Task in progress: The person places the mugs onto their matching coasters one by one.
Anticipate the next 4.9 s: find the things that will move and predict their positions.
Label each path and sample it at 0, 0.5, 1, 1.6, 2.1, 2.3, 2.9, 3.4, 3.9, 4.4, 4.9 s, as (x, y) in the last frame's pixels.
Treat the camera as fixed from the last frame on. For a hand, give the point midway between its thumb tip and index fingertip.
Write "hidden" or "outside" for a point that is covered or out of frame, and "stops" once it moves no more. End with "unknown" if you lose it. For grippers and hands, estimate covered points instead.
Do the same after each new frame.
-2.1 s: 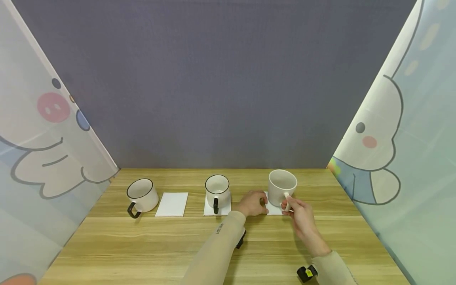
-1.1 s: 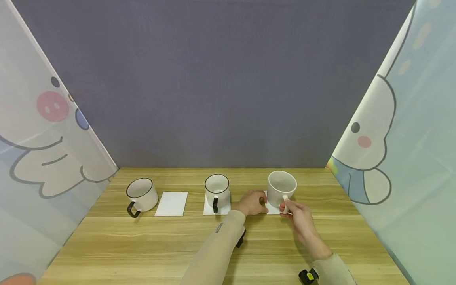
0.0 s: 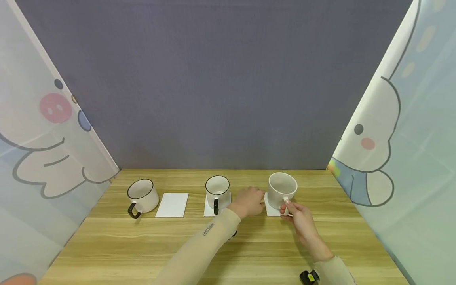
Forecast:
left hand: (263, 206) (262, 204) (259, 204) (249, 196) (237, 190) (231, 187) (212, 188) (201, 188) (186, 185) (166, 180) (149, 182)

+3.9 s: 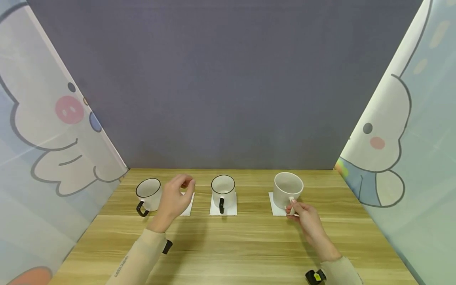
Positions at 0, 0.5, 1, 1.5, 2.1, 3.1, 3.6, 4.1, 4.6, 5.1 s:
left hand: (191, 184) (172, 179) (156, 181) (141, 184) (130, 193) (134, 207) (140, 207) stops

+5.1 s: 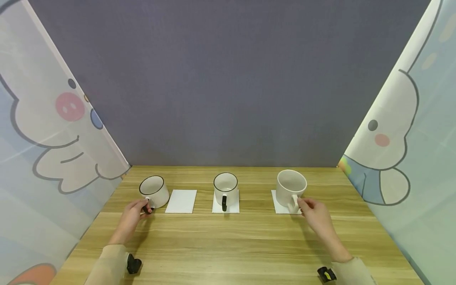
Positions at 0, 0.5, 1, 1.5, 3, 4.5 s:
right hand: (302, 204) (302, 199) (291, 193) (281, 189) (252, 178) (219, 169)

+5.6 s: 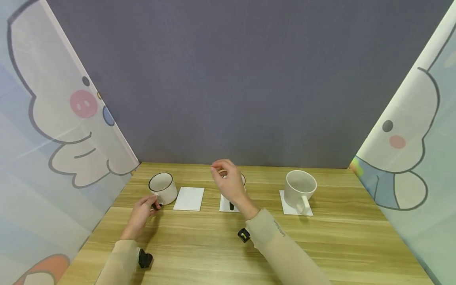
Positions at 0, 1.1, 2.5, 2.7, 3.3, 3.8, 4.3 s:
right hand: (208, 170) (195, 181) (196, 205) stops

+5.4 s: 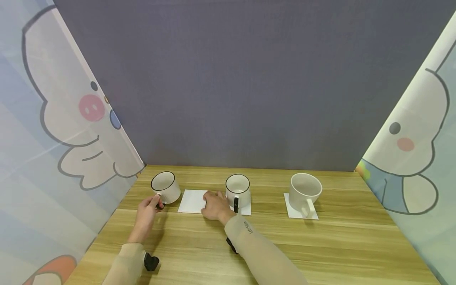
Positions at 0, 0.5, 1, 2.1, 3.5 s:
white mug with black rim and handle: (166, 188) (170, 188) (176, 188) (186, 190) (191, 191)
left hand: (155, 201) (158, 202) (165, 202) (176, 202) (183, 205)

